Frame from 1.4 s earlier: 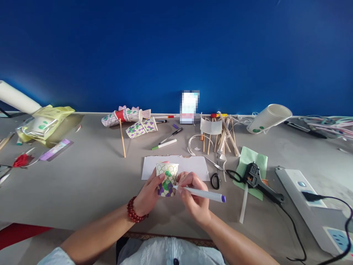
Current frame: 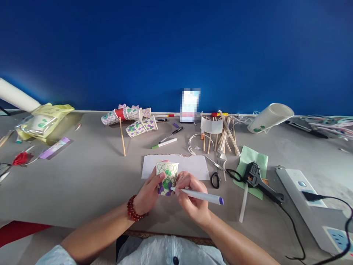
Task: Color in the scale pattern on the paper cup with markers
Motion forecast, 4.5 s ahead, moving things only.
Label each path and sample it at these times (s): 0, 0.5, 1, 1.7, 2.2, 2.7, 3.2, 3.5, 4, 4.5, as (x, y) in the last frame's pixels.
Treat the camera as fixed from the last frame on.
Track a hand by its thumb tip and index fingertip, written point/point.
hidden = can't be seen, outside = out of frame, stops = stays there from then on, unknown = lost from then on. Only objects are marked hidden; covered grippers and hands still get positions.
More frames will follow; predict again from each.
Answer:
paper cup with purple and green scales: (167, 179) (167, 179) (166, 179) (167, 179) (167, 178) (165, 173) (166, 172) (164, 172) (168, 159) (168, 159)
white marker with purple end: (198, 194) (197, 195) (200, 194) (199, 194) (204, 186) (203, 173) (207, 176) (210, 181) (205, 161) (200, 165)
left hand: (165, 171)/(169, 162) (165, 170)/(169, 162) (165, 170)/(169, 163) (165, 171)/(170, 162) (166, 171)/(170, 164) (166, 168)/(169, 161) (164, 163)/(169, 160) (160, 163)/(168, 161) (167, 153)/(171, 152) (167, 152)/(171, 149)
right hand: (178, 189)/(180, 195) (178, 190)/(180, 195) (179, 188)/(182, 194) (179, 188)/(181, 194) (186, 177)/(187, 185) (189, 168)/(192, 176) (192, 169)/(192, 176) (193, 173)/(194, 178) (186, 159)/(189, 161) (183, 160)/(186, 164)

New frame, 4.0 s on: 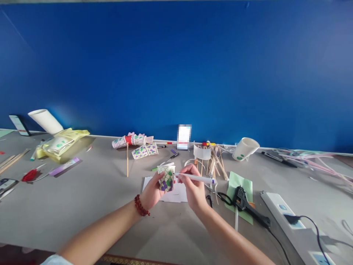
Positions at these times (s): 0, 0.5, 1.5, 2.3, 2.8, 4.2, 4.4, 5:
paper cup with purple and green scales: (167, 178) (167, 179) (169, 190) (168, 193) stops
white marker with purple end: (195, 177) (193, 183) (194, 196) (193, 199) stops
left hand: (166, 172)/(169, 172) (166, 172)/(170, 171) (170, 182)/(172, 178) (166, 183)/(170, 179) stops
right hand: (181, 175)/(183, 178) (179, 179)/(181, 182) (179, 191)/(181, 194) (178, 194)/(180, 199) stops

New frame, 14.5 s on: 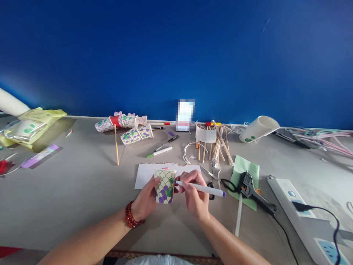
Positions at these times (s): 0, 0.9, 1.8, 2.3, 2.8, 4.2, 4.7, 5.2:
white marker with purple end: (200, 188) (198, 192) (195, 194) (198, 189) (196, 192) (192, 202) stops
right hand: (184, 181)/(185, 186) (181, 185)/(182, 189) (177, 188)/(178, 189) (182, 182)/(183, 188) (182, 185)/(182, 186) (173, 193)/(175, 198) stops

